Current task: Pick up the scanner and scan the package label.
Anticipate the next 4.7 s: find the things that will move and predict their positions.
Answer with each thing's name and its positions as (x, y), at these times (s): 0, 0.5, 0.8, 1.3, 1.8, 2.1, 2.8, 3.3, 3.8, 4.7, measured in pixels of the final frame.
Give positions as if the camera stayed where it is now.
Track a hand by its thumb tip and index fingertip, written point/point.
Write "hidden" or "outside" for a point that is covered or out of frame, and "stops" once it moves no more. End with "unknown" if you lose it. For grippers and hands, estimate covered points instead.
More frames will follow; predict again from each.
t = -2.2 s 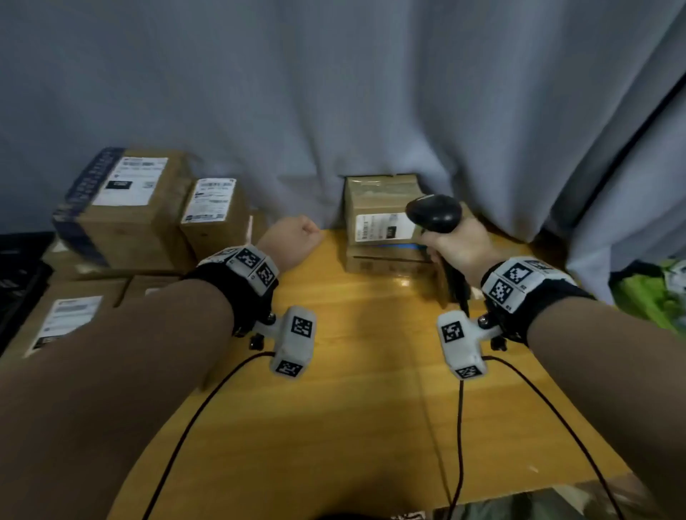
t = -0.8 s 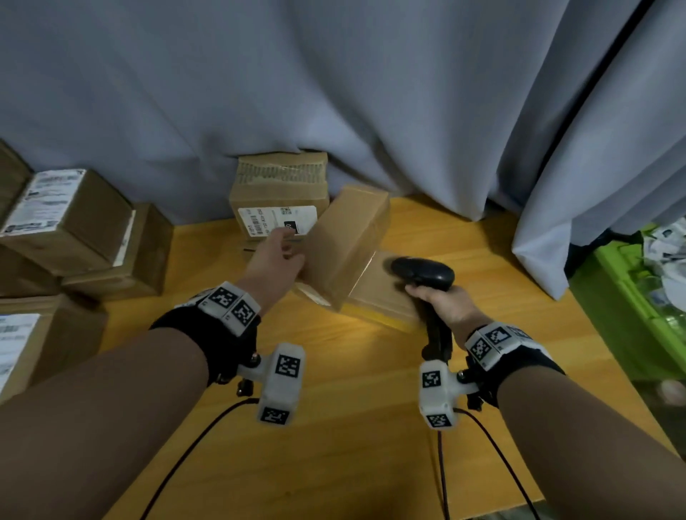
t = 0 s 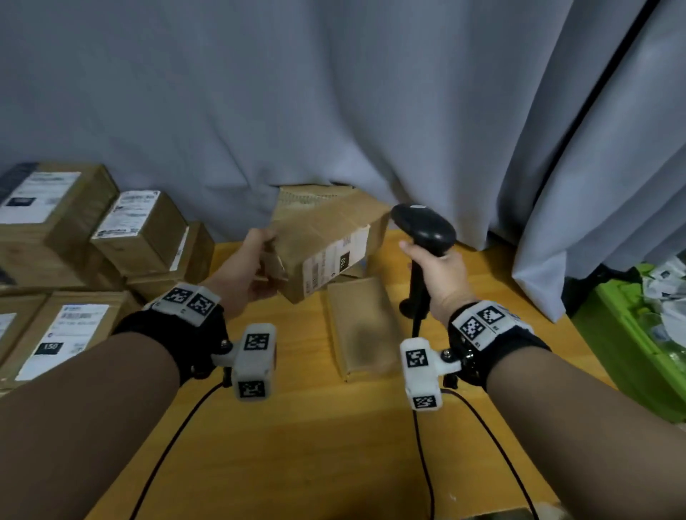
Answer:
black handheld barcode scanner: (424, 244) (387, 222) (366, 243) (349, 222) (338, 200) (324, 167) (328, 172) (328, 204) (323, 240) (161, 331)
long narrow cardboard box labeled 150: (327, 244) (305, 224) (286, 215) (282, 236) (277, 231) (258, 217) (272, 228) (284, 240) (249, 284) (143, 346)
left hand: (276, 230)/(285, 247) (245, 190)/(270, 206) (269, 204)/(240, 197) (287, 241)/(276, 239) (274, 242)/(253, 233) (257, 227)/(212, 199) (268, 237)/(225, 210) (280, 251)/(238, 225) (238, 287)/(202, 276) (96, 323)/(99, 324)
right hand: (398, 242)/(407, 246) (359, 223)/(368, 221) (339, 240)/(347, 246) (320, 215)/(327, 222) (310, 203)/(316, 207) (287, 159)/(306, 175) (293, 166)/(306, 184) (299, 199)/(312, 216) (299, 241)/(302, 244) (127, 331)/(152, 324)

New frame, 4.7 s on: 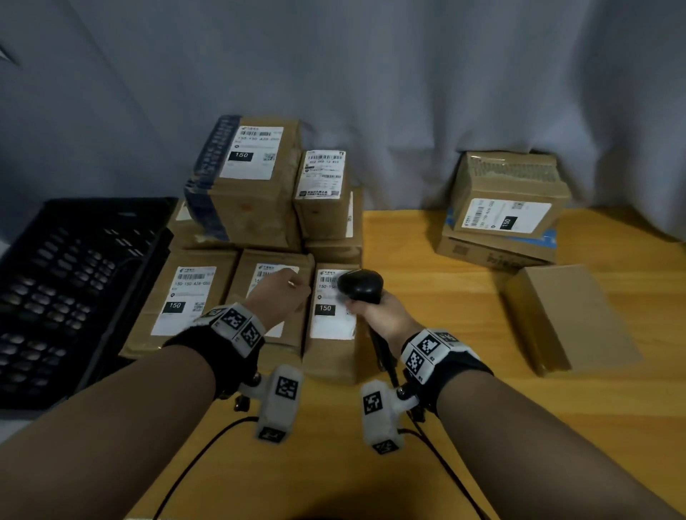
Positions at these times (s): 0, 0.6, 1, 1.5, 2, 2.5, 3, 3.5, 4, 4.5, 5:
black handheld barcode scanner: (366, 300) (470, 267) (634, 285) (611, 321) (567, 316) (575, 298) (582, 278) (662, 153) outside outside outside
flat cardboard box labeled 102: (568, 318) (568, 318) (568, 318) (541, 316) (501, 305) (497, 292) (505, 272) (472, 216) (487, 175) (482, 181) (467, 186)
left hand: (308, 285)/(304, 286) (367, 263)/(370, 271) (509, 290)/(505, 295) (525, 322)/(477, 304) (484, 308)/(460, 310) (537, 294)/(451, 265) (514, 296)/(487, 293) (503, 237)/(463, 243) (516, 201)/(492, 206) (524, 201)/(491, 202) (508, 205)/(487, 209)
right hand: (339, 297)/(349, 292) (440, 264)/(456, 266) (604, 291)/(612, 288) (577, 322)/(583, 321) (537, 319)/(545, 316) (541, 303)/(538, 298) (549, 284)/(555, 275) (616, 167)/(619, 167) outside/(670, 153) (675, 119)/(654, 151) (655, 122)/(640, 153)

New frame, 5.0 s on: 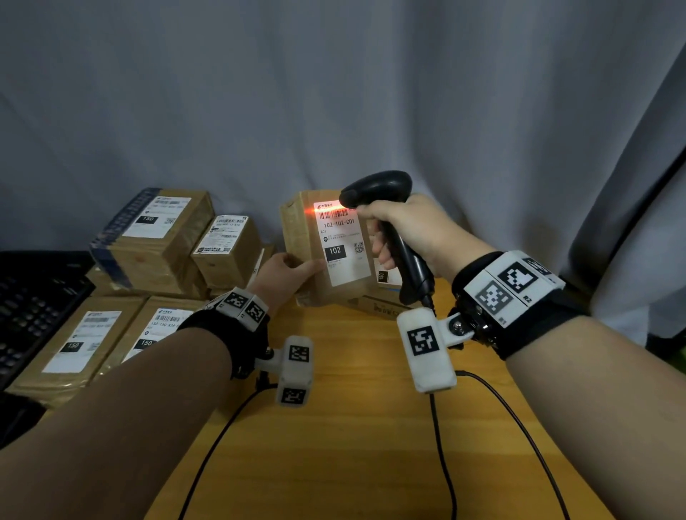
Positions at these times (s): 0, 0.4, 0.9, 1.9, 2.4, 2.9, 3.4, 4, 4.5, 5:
black handheld barcode scanner: (391, 220) (395, 223) (374, 235) (140, 277) (147, 295) (286, 254) (435, 261) (421, 250) (394, 267) (378, 338)
flat cardboard box labeled 102: (328, 246) (319, 256) (316, 268) (58, 304) (99, 320) (79, 326) stops
cardboard box with patterned tape, labeled 150: (386, 266) (386, 266) (386, 266) (386, 266) (386, 266) (386, 266) (386, 266) (376, 256) (336, 270) (323, 341)
left hand: (324, 260)/(314, 263) (315, 265)/(301, 273) (295, 271)/(286, 281) outside (52, 300)/(36, 287) (210, 246)/(213, 231) (348, 265)/(335, 264) (350, 261)/(337, 248) (310, 242)/(302, 235) (309, 333)/(286, 315)
right hand: (355, 207)/(363, 226) (358, 211)/(367, 231) (341, 231)/(350, 246) (109, 274)/(127, 276) (120, 292)/(136, 296) (262, 250)/(271, 258) (413, 255)/(420, 261) (400, 246)/(407, 251) (370, 264)/(375, 270) (355, 346)/(361, 353)

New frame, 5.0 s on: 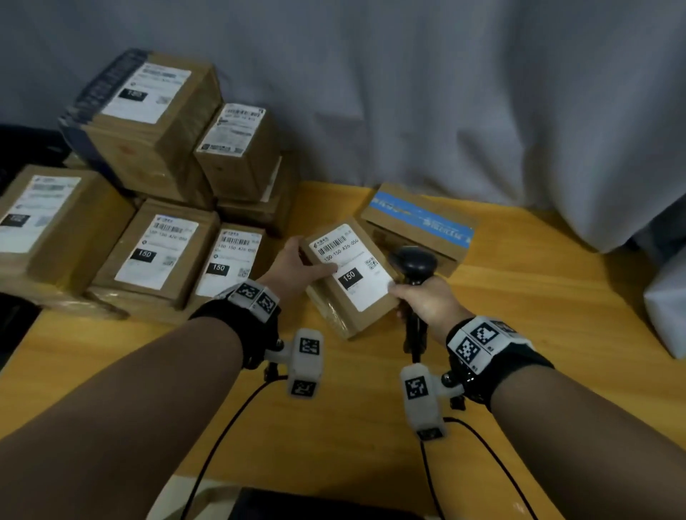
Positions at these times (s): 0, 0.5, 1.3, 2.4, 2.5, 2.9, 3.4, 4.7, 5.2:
black handheld barcode scanner: (415, 282) (425, 294) (408, 238) (400, 282) (386, 257) (221, 200) (164, 218) (473, 251) (479, 234)
cardboard box with patterned tape, labeled 150: (349, 277) (360, 274) (375, 296) (351, 289) (323, 269) (91, 222) (1, 239) (63, 220) (63, 220)
cardboard box with blue tape, labeled 010: (418, 227) (418, 227) (418, 227) (418, 227) (418, 227) (418, 227) (418, 227) (420, 226) (405, 205)
left hand: (335, 266)/(307, 241) (339, 262)/(324, 225) (297, 245)/(292, 228) (354, 284)/(334, 270) (328, 258)/(299, 244) (144, 193)/(123, 187) (100, 206)/(94, 176) (405, 224)/(365, 212) (376, 220)/(347, 166)
right hand: (387, 287)/(392, 295) (396, 302)/(404, 302) (379, 232)/(396, 254) (375, 293)/(379, 275) (353, 266)/(368, 244) (191, 215)/(193, 192) (137, 235)/(156, 198) (449, 246)/(459, 239) (450, 228)/(455, 224)

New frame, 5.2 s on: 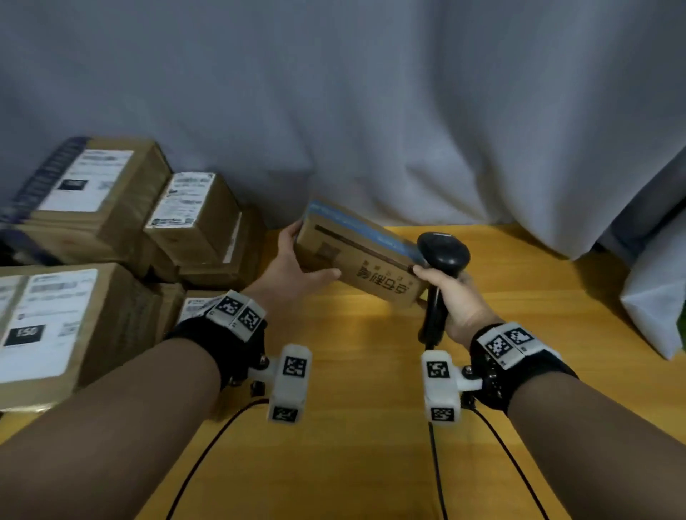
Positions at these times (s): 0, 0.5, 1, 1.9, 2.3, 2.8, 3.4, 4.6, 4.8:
black handheld barcode scanner: (441, 271) (430, 241) (411, 210) (414, 187) (362, 186) (361, 194) (354, 195) (380, 223) (410, 251)
cardboard box with blue tape, labeled 010: (362, 253) (334, 243) (300, 241) (332, 207) (276, 221) (277, 209) (277, 210) (298, 219) (304, 242)
left hand: (335, 273)/(300, 222) (280, 210)/(252, 187) (238, 195)/(229, 185) (289, 214)/(298, 233) (267, 243)/(260, 244) (264, 235)/(260, 235) (264, 234)/(259, 234) (286, 241)/(279, 234) (291, 256)/(279, 253)
right hand: (411, 269)/(416, 263) (399, 230)/(397, 237) (363, 214)/(367, 216) (372, 168)/(381, 176) (305, 185)/(322, 204) (319, 199)/(328, 217) (311, 204)/(318, 217) (334, 217)/(338, 236) (382, 256)/(389, 245)

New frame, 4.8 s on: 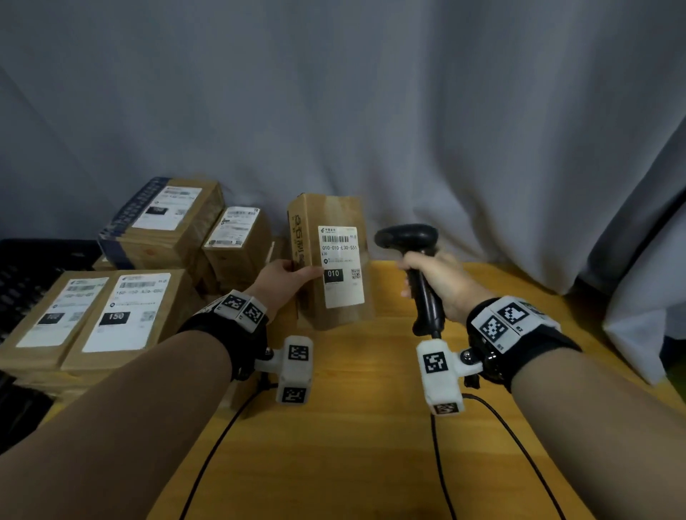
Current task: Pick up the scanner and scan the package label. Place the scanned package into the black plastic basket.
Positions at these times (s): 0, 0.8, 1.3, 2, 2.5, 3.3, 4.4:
cardboard box with blue tape, labeled 010: (331, 259) (341, 294) (114, 166) outside outside (28, 317) outside
left hand: (323, 266)/(311, 266) (328, 298)/(322, 302) (90, 180)/(113, 192) outside outside outside outside
right hand: (395, 266)/(400, 259) (421, 303)/(440, 295) (209, 180)/(199, 170) outside/(20, 210) outside (31, 310)/(67, 311) (17, 289)/(9, 286)

